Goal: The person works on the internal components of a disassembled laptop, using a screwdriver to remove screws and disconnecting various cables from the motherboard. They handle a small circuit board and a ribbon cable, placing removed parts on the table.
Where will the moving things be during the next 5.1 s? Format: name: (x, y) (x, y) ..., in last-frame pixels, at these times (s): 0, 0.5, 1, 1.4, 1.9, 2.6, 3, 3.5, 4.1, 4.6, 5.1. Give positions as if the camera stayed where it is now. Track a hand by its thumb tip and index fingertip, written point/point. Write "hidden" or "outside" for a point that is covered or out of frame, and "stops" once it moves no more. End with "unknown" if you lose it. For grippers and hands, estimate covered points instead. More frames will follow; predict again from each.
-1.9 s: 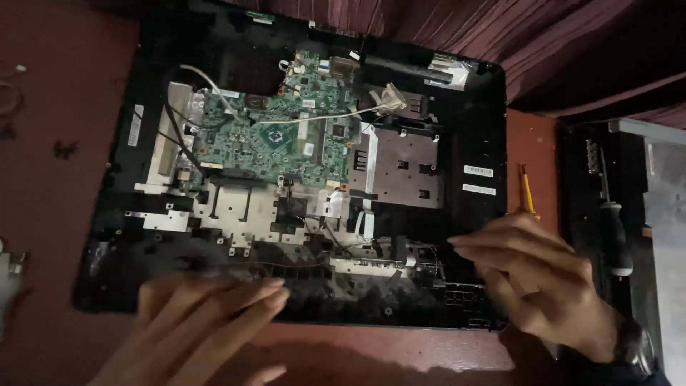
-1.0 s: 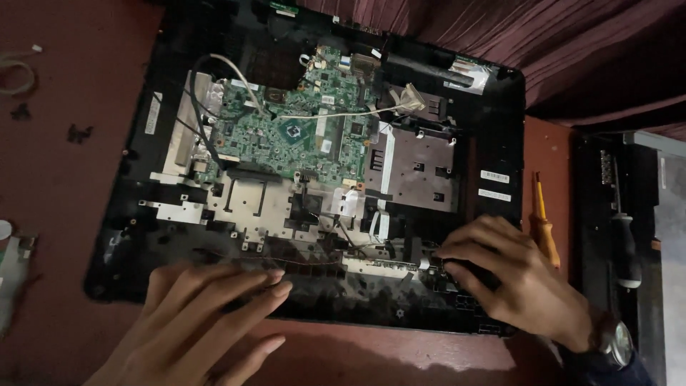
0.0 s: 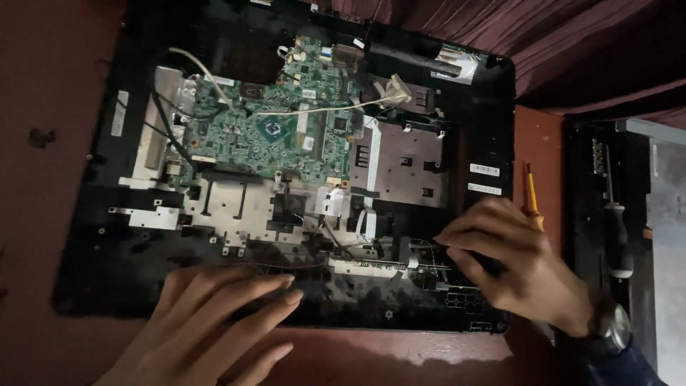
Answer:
left hand: (285, 354)/(300, 297) (293, 349)/(306, 297) (401, 341)/(430, 260) (422, 315)/(462, 231) (423, 312)/(463, 236) (415, 239)/(429, 225) (415, 234)/(413, 242) (422, 235)/(412, 244) (419, 230)/(398, 242) (419, 236)/(408, 235) (427, 226)/(426, 224)
right hand: (448, 254)/(441, 247) (443, 263)/(432, 249) (444, 264)/(429, 253) (453, 273)/(441, 256) (450, 267)/(443, 250) (454, 263)/(444, 249) (461, 261)/(444, 247) (459, 263)/(447, 252) (458, 265)/(439, 249) (457, 266)/(437, 248) (473, 261)/(449, 246)

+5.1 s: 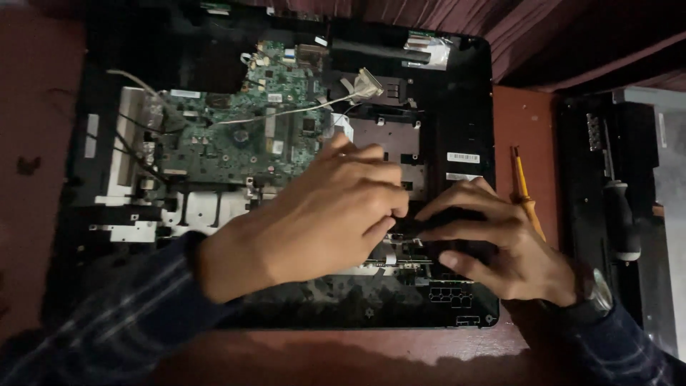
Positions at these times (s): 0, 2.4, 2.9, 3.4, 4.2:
long grey display cable with taped flat connector: (287, 114) (287, 114) (287, 114) (287, 114) (278, 132)
left hand: (394, 224)/(396, 222) outside outside outside outside

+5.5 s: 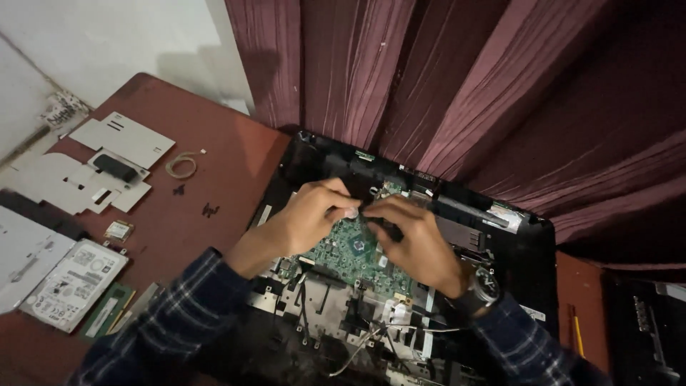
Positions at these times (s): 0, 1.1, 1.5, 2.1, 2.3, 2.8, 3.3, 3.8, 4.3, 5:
left hand: (347, 213)/(362, 203) (331, 223)/(356, 192) (341, 216)/(342, 207) (349, 227)/(354, 219) (350, 231)/(353, 220) (349, 228)/(347, 221) (351, 220)/(349, 222) (344, 219)/(342, 221) (349, 218)/(344, 220) (339, 230)/(347, 223)
right hand: (367, 229)/(361, 215) (351, 226)/(347, 219) (347, 229)/(346, 218) (365, 226)/(356, 219) (364, 226)/(356, 218) (373, 231)/(353, 220) (377, 225)/(364, 226) (386, 226)/(367, 228) (368, 225)/(359, 225) (367, 224)/(364, 226)

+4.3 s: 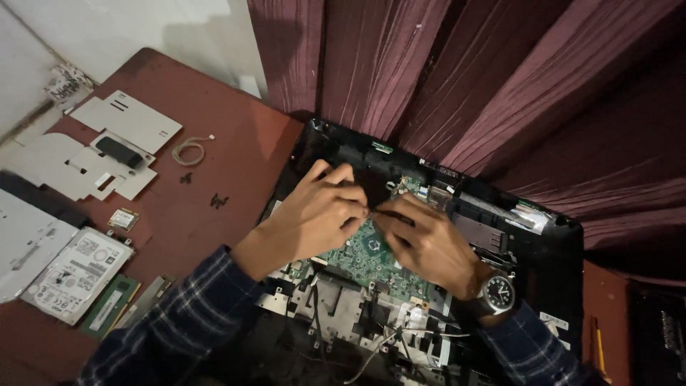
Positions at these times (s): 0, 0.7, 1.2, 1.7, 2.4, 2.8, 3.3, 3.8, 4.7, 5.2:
small narrow circuit board with grey metal cover: (145, 303) (145, 303) (145, 303) (145, 303) (161, 326) (149, 338) (175, 347) (366, 339) (351, 338) (348, 339)
long grey display cable with taped flat connector: (416, 329) (416, 329) (416, 329) (416, 329) (471, 343) (441, 254) (454, 292) (469, 336) stops
left hand: (364, 215)/(358, 217) (353, 227)/(361, 220) (143, 279)/(122, 275) (137, 343)/(121, 319) (138, 341)/(134, 313) (159, 352)/(149, 327) (194, 367)/(191, 340) (356, 362)/(385, 327) outside outside
right hand: (385, 225)/(374, 225) (384, 225)/(380, 226) (379, 234)/(372, 228) (388, 289)/(381, 277) outside (410, 271)/(404, 260) (396, 251)/(393, 238) outside/(398, 362) (376, 373)/(371, 358) (371, 377)/(357, 359)

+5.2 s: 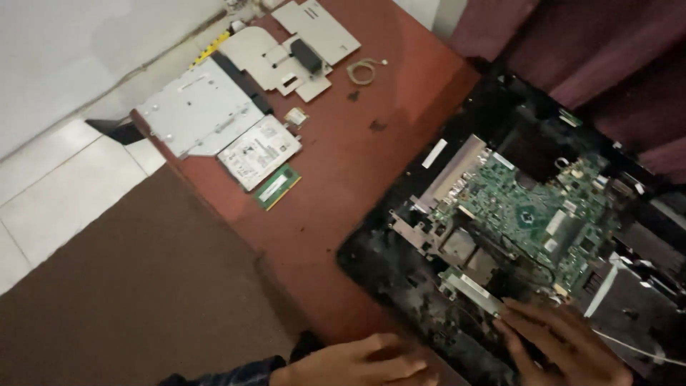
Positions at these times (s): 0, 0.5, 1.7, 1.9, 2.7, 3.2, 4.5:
small narrow circuit board with grey metal cover: (473, 292) (470, 291) (475, 291) (476, 291) (503, 312) (493, 311) (489, 310)
left hand: outside/(434, 381) (363, 323)/(369, 304) (331, 262)/(332, 254) (392, 308)/(393, 296) (457, 306)/(495, 299) (465, 307)/(490, 300) (437, 312)/(502, 300)
right hand: (504, 332)/(496, 310) (499, 324)/(494, 313) (505, 330)/(506, 316) (506, 332)/(507, 315) (517, 337)/(530, 315) (614, 368)/(633, 354) outside

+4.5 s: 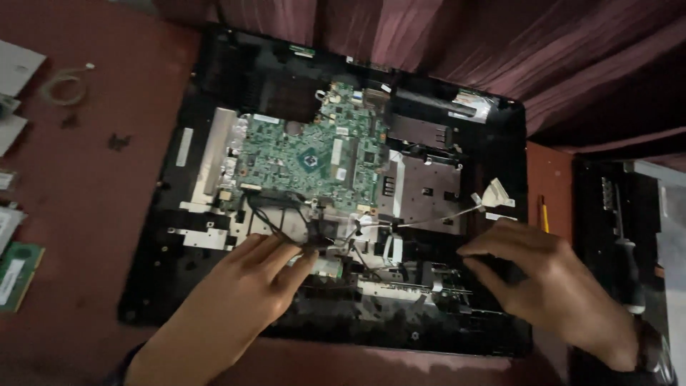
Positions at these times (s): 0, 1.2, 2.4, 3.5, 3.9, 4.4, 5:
small narrow circuit board with grey metal cover: (319, 267) (255, 259) (157, 258) (359, 265) (312, 252) (244, 253) (296, 295)
long grey display cable with taped flat connector: (416, 223) (394, 185) (430, 178) (363, 152) (411, 191) stops
thin black cable with small white plug: (358, 256) (358, 256) (358, 256) (358, 256) (358, 256) (325, 254) (347, 237)
left hand: (275, 299)/(316, 255) (222, 286)/(244, 219) (155, 283)/(147, 239) (338, 290)/(349, 276) (302, 266)/(318, 242) (230, 275)/(253, 233) (276, 316)/(289, 277)
right hand: (464, 272)/(458, 253) (481, 168)/(477, 168) (272, 258)/(277, 203) (384, 158)/(364, 152) (364, 251)/(344, 221) (328, 251)/(304, 264) (350, 241)/(346, 223)

